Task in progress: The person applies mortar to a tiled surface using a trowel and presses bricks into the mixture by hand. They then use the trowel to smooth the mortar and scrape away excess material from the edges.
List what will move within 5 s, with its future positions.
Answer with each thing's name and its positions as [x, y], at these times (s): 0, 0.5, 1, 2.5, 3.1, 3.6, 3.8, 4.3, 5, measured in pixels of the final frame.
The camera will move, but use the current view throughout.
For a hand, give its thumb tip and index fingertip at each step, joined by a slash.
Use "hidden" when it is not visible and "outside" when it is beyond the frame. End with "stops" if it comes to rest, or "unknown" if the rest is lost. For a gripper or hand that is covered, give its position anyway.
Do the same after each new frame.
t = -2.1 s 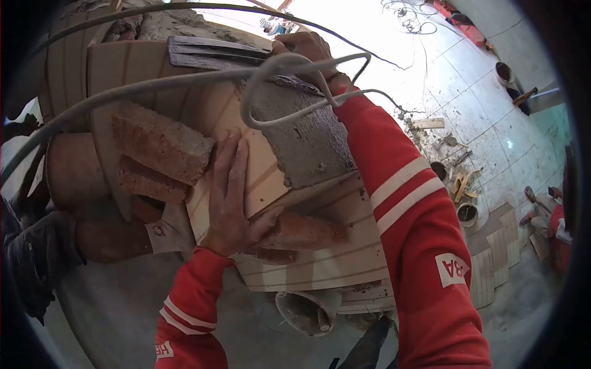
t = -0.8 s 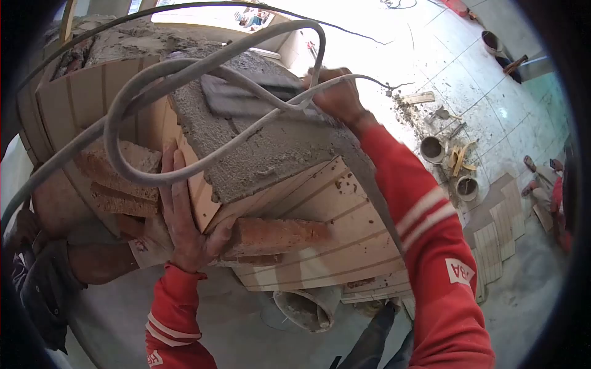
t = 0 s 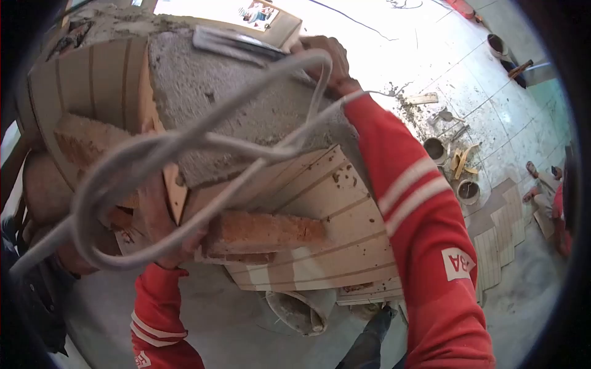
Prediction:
long rectangular plastering float: [259, 52] [283, 76] [249, 88] [202, 48] [177, 39] [177, 65] [160, 48] [182, 76] [194, 61]
left hand: [209, 216]/[153, 148] [208, 202]/[157, 145] [214, 208]/[149, 138] [209, 207]/[143, 140] [209, 208]/[142, 135] [209, 210]/[138, 137] [211, 213]/[143, 139] [212, 208]/[145, 133] [214, 208]/[150, 133]
right hand: [294, 50]/[299, 55] [316, 66]/[321, 73] [295, 63]/[305, 73] [222, 35]/[242, 39] [195, 25]/[214, 24] [196, 42]/[215, 47] [183, 32]/[203, 25] [222, 37]/[242, 52] [230, 28]/[239, 36]

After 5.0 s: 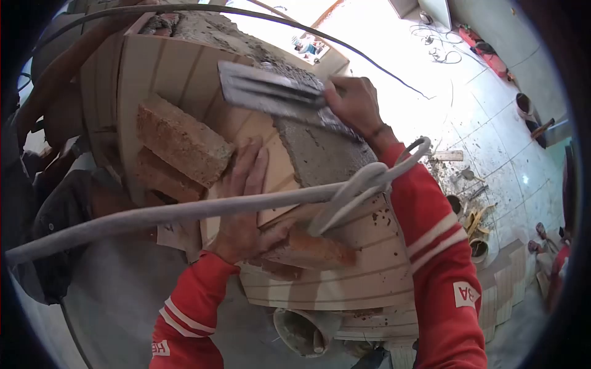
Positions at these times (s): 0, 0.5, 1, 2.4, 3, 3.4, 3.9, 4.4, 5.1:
long rectangular plastering float: [290, 99] [292, 66] [273, 59] [304, 106] [317, 87] [306, 91] [327, 126] [296, 147] [319, 96]
right hand: [326, 83]/[327, 89] [320, 60]/[326, 69] [300, 58]/[305, 62] [338, 98]/[338, 98] [338, 89]/[342, 90] [331, 88]/[340, 94] [368, 130]/[377, 142] [344, 126]/[353, 135] [351, 98]/[357, 110]

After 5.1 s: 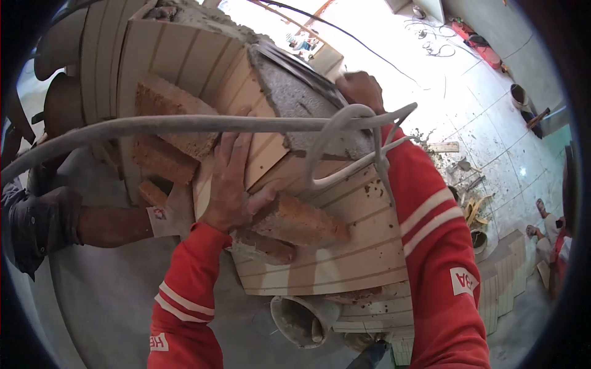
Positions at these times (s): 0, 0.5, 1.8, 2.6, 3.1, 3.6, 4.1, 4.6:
long rectangular plastering float: [307, 76] [294, 84] [303, 88] [372, 153] [361, 142] [305, 102] [293, 109] [278, 58]
left hand: [277, 187]/[249, 118] [281, 182]/[251, 115] [289, 187]/[250, 122] [284, 179]/[251, 122] [288, 184]/[255, 118] [282, 188]/[249, 114] [276, 184]/[247, 112] [277, 185]/[248, 117]
right hand: [338, 76]/[345, 89] [326, 75]/[331, 87] [335, 80]/[338, 83] [393, 147]/[394, 151] [386, 138]/[385, 144] [334, 96]/[345, 113] [320, 106]/[341, 121] [299, 45]/[321, 61]

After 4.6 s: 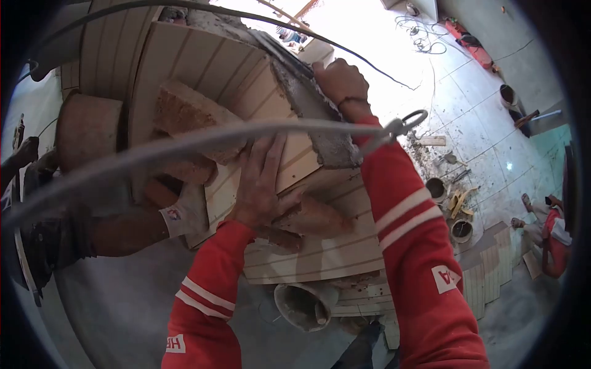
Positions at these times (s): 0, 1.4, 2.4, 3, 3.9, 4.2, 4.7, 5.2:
long rectangular plastering float: [295, 70] [316, 106] [350, 109] [342, 108] [351, 118] [409, 224] outside outside
left hand: [301, 189]/[279, 131] [300, 185]/[282, 124] [306, 187]/[289, 128] [306, 187]/[282, 130] [311, 185]/[286, 130] [298, 183]/[287, 134] [299, 170]/[289, 140] [340, 358]/[336, 345]
right hand: [317, 61]/[333, 75] [323, 106]/[324, 100] [353, 102]/[352, 108] [353, 106]/[351, 111] [356, 113]/[356, 114] [421, 226]/[417, 222] outside outside

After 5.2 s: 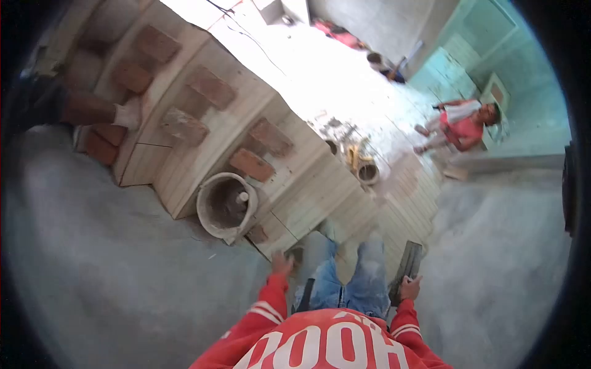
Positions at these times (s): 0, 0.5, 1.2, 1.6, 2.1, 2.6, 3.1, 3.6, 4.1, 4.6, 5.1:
long rectangular plastering float: [406, 271] [411, 228] [423, 281] [427, 263] [429, 266] [431, 244] [427, 261] [420, 265] [418, 271] [425, 255] [432, 254]
left hand: [294, 256]/[282, 246] [304, 256]/[294, 253] [360, 254]/[343, 243] [367, 252]/[355, 243] [374, 261]/[363, 252] [350, 267]/[328, 259] [353, 265]/[333, 256] [368, 254]/[357, 244] [388, 264]/[381, 258] [392, 260]/[385, 255] [379, 256]/[371, 251]
right hand: [406, 275]/[415, 273] [410, 237]/[419, 235] [421, 273]/[420, 272] [426, 267]/[424, 266] [425, 269]/[425, 269] [427, 251]/[430, 251] [424, 262]/[425, 265] [419, 270]/[420, 272] [417, 281]/[415, 284] [427, 263]/[425, 264] [429, 259]/[432, 262]

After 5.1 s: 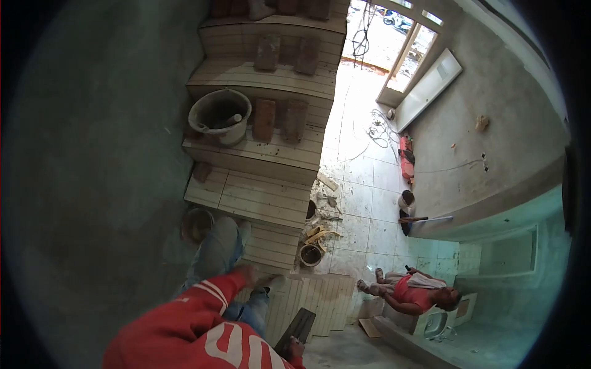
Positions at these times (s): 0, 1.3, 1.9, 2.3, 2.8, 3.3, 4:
long rectangular plastering float: [295, 336] [288, 336] [287, 186] [213, 103] [207, 101] [198, 104] [205, 101]
pointed mason's trowel: [229, 122] [229, 122] [229, 122] [225, 122] [221, 122] [217, 123] [238, 88]
left hand: [256, 280]/[255, 271] [234, 249]/[230, 227] [204, 178]/[204, 177] [203, 129]/[200, 136] [208, 111]/[211, 121] [194, 111]/[188, 116] [191, 102]/[197, 93]
right hand: [290, 336]/[289, 342] [288, 335]/[283, 339] [274, 204]/[284, 200] [211, 119]/[217, 113] [203, 107]/[205, 102] [235, 123]/[235, 118] [253, 95]/[252, 81]

